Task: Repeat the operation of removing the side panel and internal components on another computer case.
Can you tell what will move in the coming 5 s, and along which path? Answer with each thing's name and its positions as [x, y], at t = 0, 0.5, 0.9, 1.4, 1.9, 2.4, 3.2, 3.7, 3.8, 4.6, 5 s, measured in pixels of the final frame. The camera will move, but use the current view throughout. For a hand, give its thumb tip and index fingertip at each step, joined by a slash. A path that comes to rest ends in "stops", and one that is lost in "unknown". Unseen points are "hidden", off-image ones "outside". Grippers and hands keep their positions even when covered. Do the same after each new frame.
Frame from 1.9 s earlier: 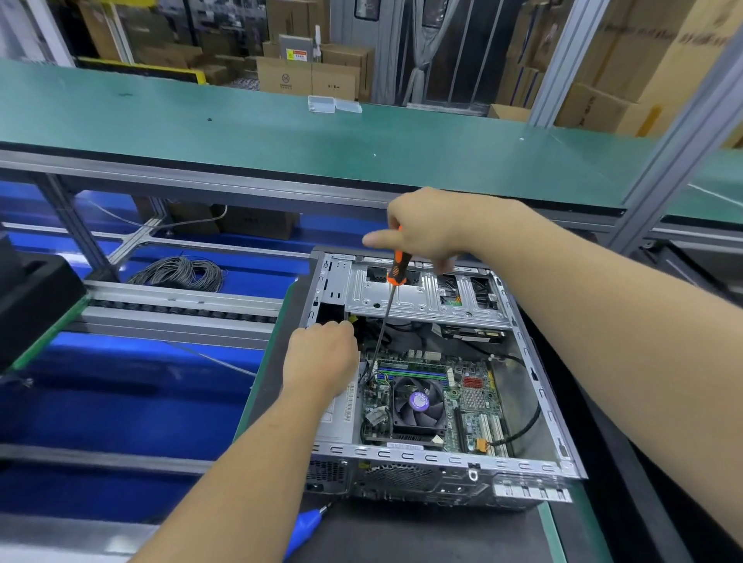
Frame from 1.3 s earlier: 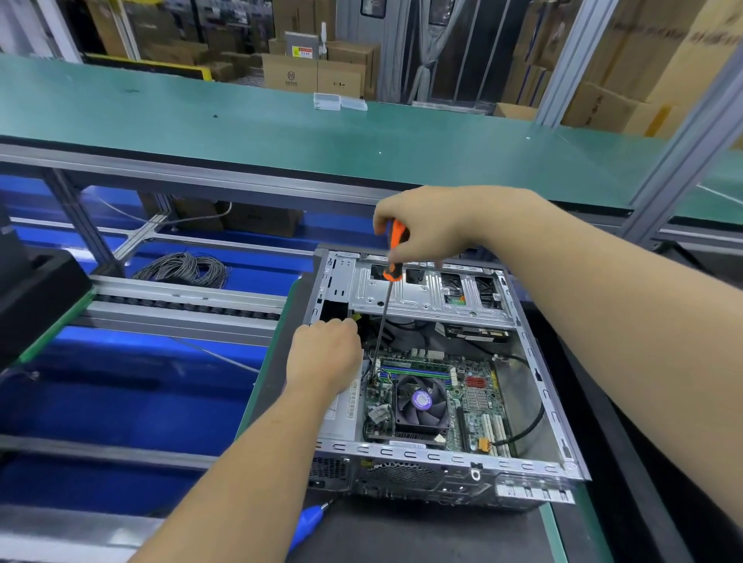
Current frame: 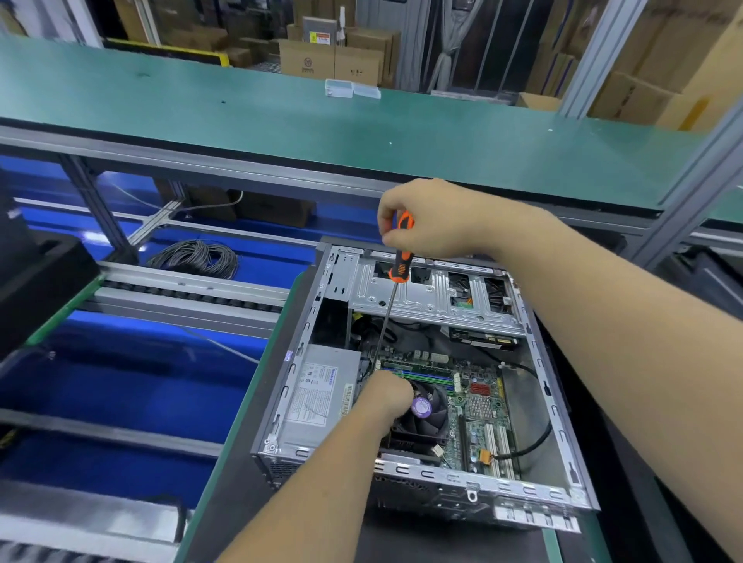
long screwdriver with orange and black handle: [398, 276] [390, 271] [400, 270] [396, 273] [426, 245] [537, 211] [555, 276] [534, 294] [532, 295] [538, 294] [538, 295]
left hand: [399, 387]/[398, 385] [402, 399]/[404, 369] [456, 398]/[463, 389] [431, 402]/[438, 376] [410, 378]/[428, 372] [395, 359]/[427, 377] [413, 382]/[406, 407] [416, 402]/[400, 414] [413, 402]/[403, 416] [407, 405]/[407, 418] [420, 403]/[400, 419]
right hand: [386, 236]/[386, 234] [371, 233]/[386, 223] [377, 227]/[401, 224] [374, 242]/[390, 227] [413, 203]/[429, 191] [536, 138]/[567, 129] [542, 219]/[565, 212] [523, 247]/[539, 240] [522, 247]/[537, 242] [524, 247]/[541, 242] [524, 248]/[544, 244]

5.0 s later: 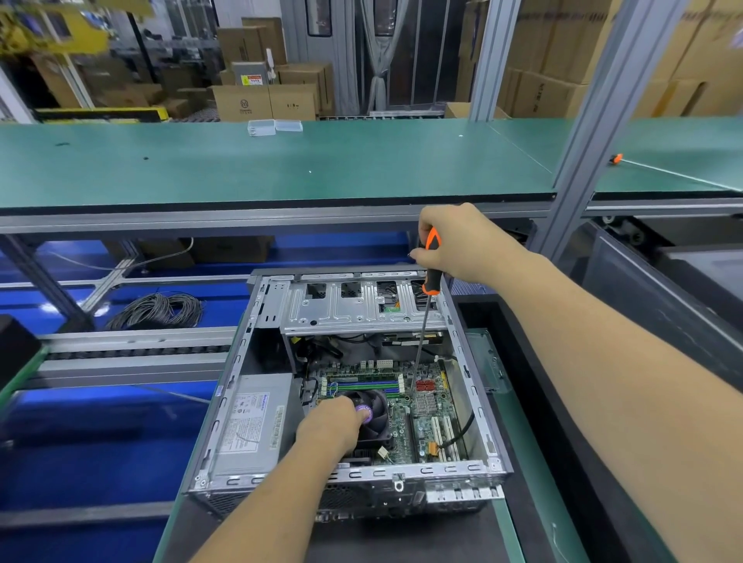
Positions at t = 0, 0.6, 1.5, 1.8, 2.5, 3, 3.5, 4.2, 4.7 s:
long screwdriver with orange and black handle: [431, 289] [431, 289] [418, 303] [421, 304] [429, 295] [419, 298] [429, 296] [424, 291] [420, 293]
left hand: [364, 410]/[344, 430] [354, 413]/[351, 423] [343, 423]/[341, 415] [341, 423]/[343, 411] [338, 416]/[340, 413] [351, 415]/[335, 426] [358, 413]/[339, 426] stops
right hand: [411, 250]/[425, 244] [401, 256]/[440, 248] [390, 271]/[422, 268] [405, 271]/[419, 265] [417, 266]/[417, 265] [401, 264]/[415, 264] [410, 262]/[418, 263] [395, 267]/[416, 255] [412, 269]/[410, 256]

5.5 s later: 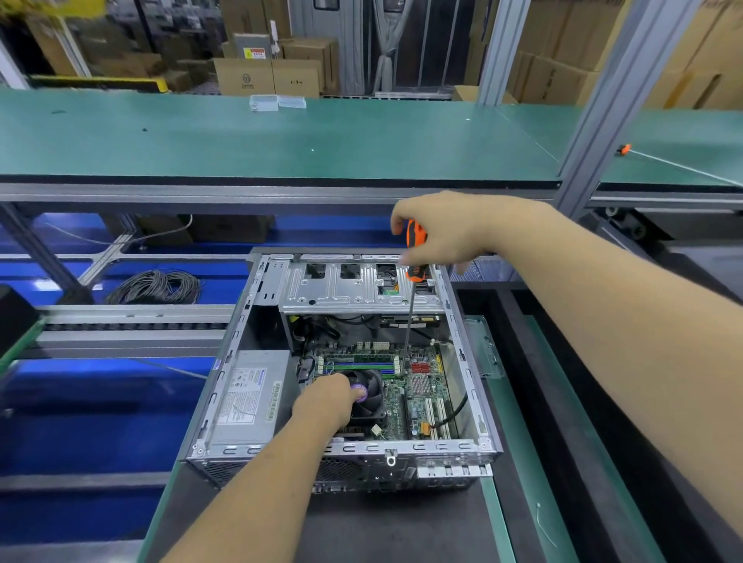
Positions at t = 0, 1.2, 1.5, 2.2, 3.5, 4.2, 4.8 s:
long screwdriver with orange and black handle: [416, 276] [424, 271] [435, 265] [464, 191] [450, 277] [460, 275] [443, 279]
left hand: [352, 394]/[339, 402] [371, 380]/[383, 372] [374, 379]/[385, 370] [370, 345]/[381, 364] [382, 371]/[379, 377] stops
right hand: [401, 251]/[403, 240] [412, 246]/[420, 195] [423, 237]/[430, 192] [466, 131]/[489, 77] [435, 250]/[443, 214] [438, 218]/[476, 228] [427, 260]/[434, 254]

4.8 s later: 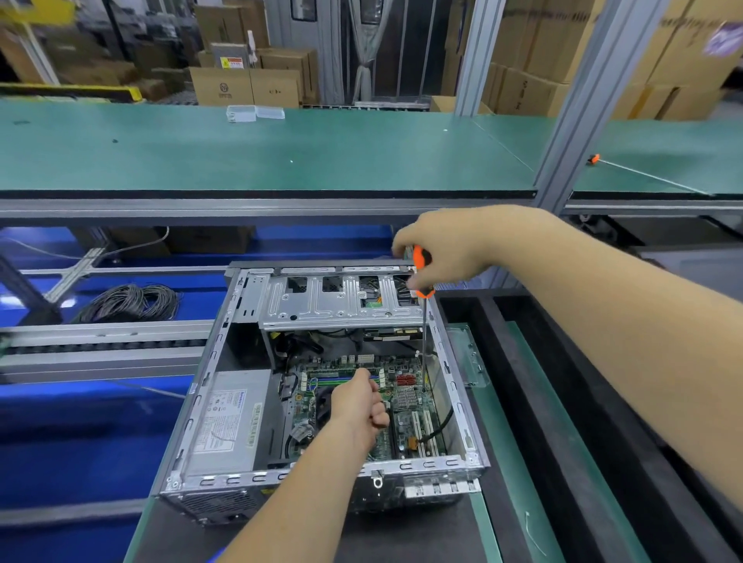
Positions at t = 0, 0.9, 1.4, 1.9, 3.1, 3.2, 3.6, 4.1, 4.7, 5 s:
long screwdriver with orange and black handle: [425, 293] [442, 294] [437, 293] [439, 294] [435, 294] [443, 291] [438, 293] [434, 291] [432, 282] [437, 246]
right hand: [408, 275]/[415, 267] [408, 256]/[451, 255] [424, 268]/[442, 254] [413, 272]/[440, 258] [427, 269]/[432, 257] [421, 255]/[454, 252] [428, 268]/[430, 254] [434, 268]/[427, 260] [418, 260]/[425, 246] [423, 200]/[436, 183]

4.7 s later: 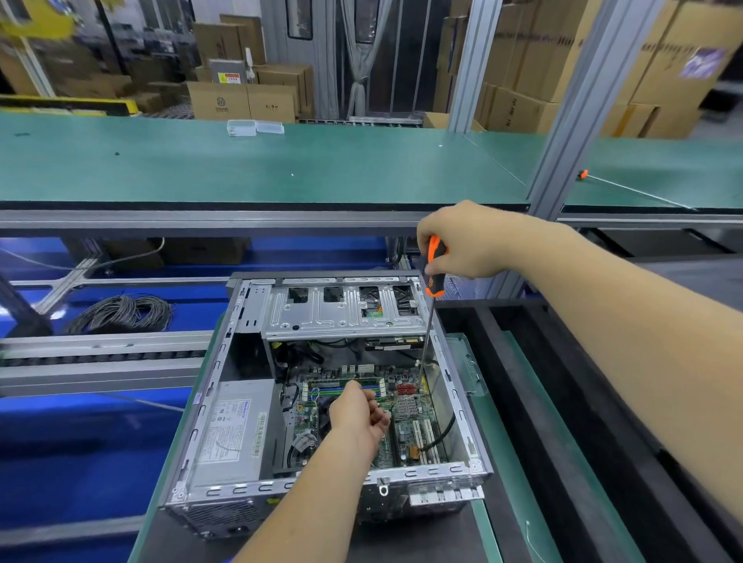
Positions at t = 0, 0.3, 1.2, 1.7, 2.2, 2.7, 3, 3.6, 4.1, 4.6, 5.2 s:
long screwdriver with orange and black handle: [434, 291] [440, 257] [453, 146] [463, 368] [462, 384] [448, 354] [478, 389] [455, 364] [467, 383] [471, 379] [469, 353]
open desktop computer case: [326, 395] [326, 395] [326, 395] [335, 393] [335, 394] [320, 392] [318, 392] [302, 397] [299, 397] [299, 396] [295, 405]
left hand: [364, 397]/[374, 400] [362, 395]/[378, 398] [367, 385]/[390, 389] [306, 350]/[321, 330] [235, 338]/[220, 357] [201, 375]/[195, 387] [209, 355]/[198, 375] [175, 393]/[171, 412] [249, 320]/[227, 315] [229, 356]/[231, 347] [260, 366]/[222, 378]
right hand: [421, 270]/[427, 257] [426, 213]/[438, 197] [458, 54]/[475, 18] [422, 357]/[444, 347] [434, 363]/[446, 363] [413, 335]/[431, 344] [423, 362]/[445, 376] [407, 347]/[422, 351] [413, 358]/[438, 368] [417, 351]/[441, 371] [410, 331]/[441, 340]

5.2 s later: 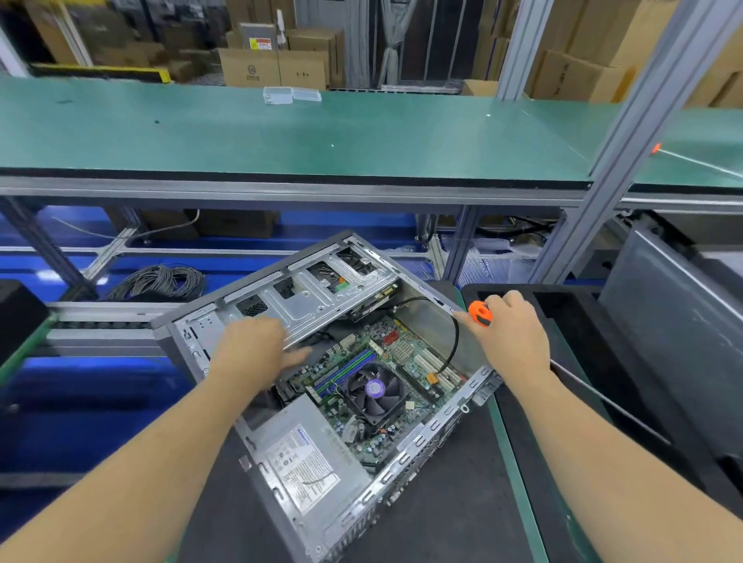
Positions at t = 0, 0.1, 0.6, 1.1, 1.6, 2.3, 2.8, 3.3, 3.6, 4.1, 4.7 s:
long screwdriver with orange and black handle: [522, 342] [533, 349] [506, 380] [492, 359] [483, 376] [500, 381] [501, 361] [517, 373] [503, 368] [583, 375] [589, 385]
open desktop computer case: [333, 383] [332, 382] [331, 380] [318, 382] [325, 393] [352, 401] [361, 398] [362, 399] [365, 398] [362, 392] [362, 392]
left hand: [303, 344]/[266, 353] [293, 316]/[255, 328] [265, 286]/[238, 300] [215, 317]/[229, 305] [241, 310]/[209, 337] [252, 319]/[226, 346] [254, 332]/[218, 363] [241, 334]/[219, 360] [285, 318]/[286, 332] [502, 286]/[508, 293] [509, 273]/[510, 287]
right hand: [458, 316]/[491, 326] [480, 318]/[505, 328] [480, 355]/[503, 357] [465, 335]/[485, 330] [459, 353]/[471, 362] [466, 354]/[482, 372] [467, 334]/[487, 352] [467, 348]/[481, 355] [464, 343]/[481, 350] [552, 334]/[566, 351] [558, 355]/[567, 357]

